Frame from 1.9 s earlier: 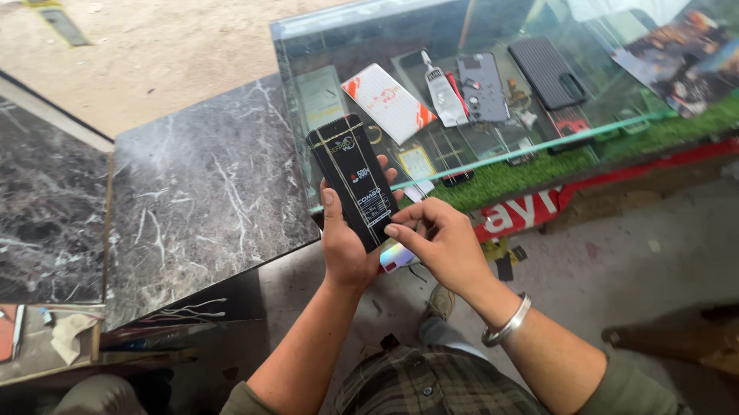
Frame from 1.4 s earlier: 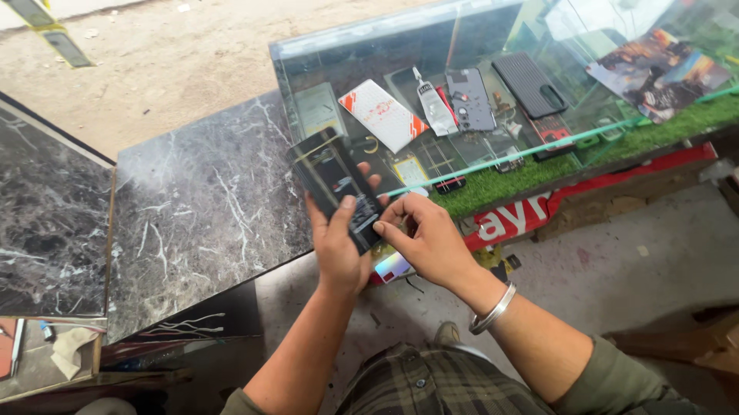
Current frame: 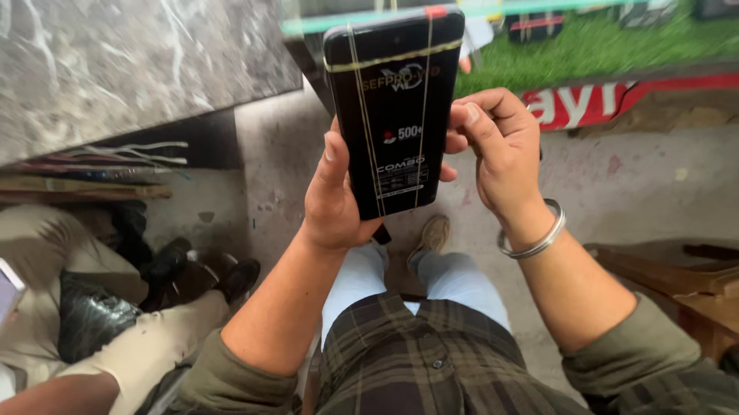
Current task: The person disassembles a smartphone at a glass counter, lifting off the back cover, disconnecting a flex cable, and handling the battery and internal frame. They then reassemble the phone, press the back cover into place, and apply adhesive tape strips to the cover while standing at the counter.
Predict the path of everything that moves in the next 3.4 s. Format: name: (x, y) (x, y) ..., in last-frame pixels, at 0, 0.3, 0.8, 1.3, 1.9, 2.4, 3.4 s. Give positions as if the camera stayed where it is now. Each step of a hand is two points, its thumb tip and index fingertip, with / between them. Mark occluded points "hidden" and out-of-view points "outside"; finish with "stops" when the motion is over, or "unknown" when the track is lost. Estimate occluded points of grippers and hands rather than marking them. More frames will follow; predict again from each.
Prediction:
black smartphone with printed screen film: (395, 121) (425, 170) (413, 159) (379, 195) (375, 169) stops
left hand: (325, 141)/(421, 103) (383, 174)/(436, 151) (389, 142)/(434, 134) (348, 185)/(383, 158) (348, 167)/(381, 144) (346, 170)/(374, 148) (349, 169)/(380, 147)
right hand: (470, 108)/(460, 109) (464, 138)/(460, 144) (453, 114)/(443, 123) (412, 154)/(407, 147) (401, 100)/(394, 90) (383, 97)/(380, 98) (411, 87)/(414, 85)

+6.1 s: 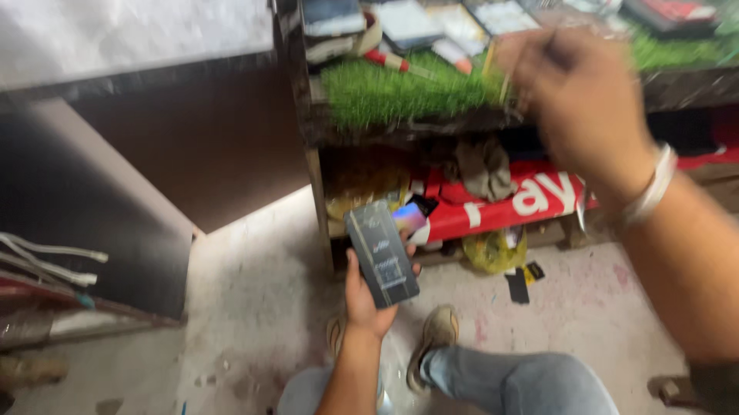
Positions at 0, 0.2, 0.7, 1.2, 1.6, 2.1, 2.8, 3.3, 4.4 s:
black smartphone with printed screen film: (382, 254) (388, 259) (402, 269) (401, 271) (439, 295) (415, 276) (441, 289) (430, 284) (424, 284)
thin yellow rubber band: (499, 71) (471, 149) (434, 253) (467, 255) (467, 260) (467, 266) (446, 270) (433, 272) (427, 271)
left hand: (346, 242)/(390, 219) (352, 248)/(398, 224) (367, 256)/(416, 246) (369, 258)/(413, 250) (419, 274)/(448, 261) (382, 260)/(428, 253) (434, 298)/(437, 286) (408, 271)/(428, 258) (397, 261)/(441, 268)
right hand: (501, 58)/(509, 53) (443, 228)/(443, 223) (433, 253)/(432, 255) (523, 231)/(519, 240) (481, 233)/(448, 229) (551, 269)/(522, 254) (485, 331)/(441, 308) (470, 295)/(472, 278) (454, 295)/(454, 276)

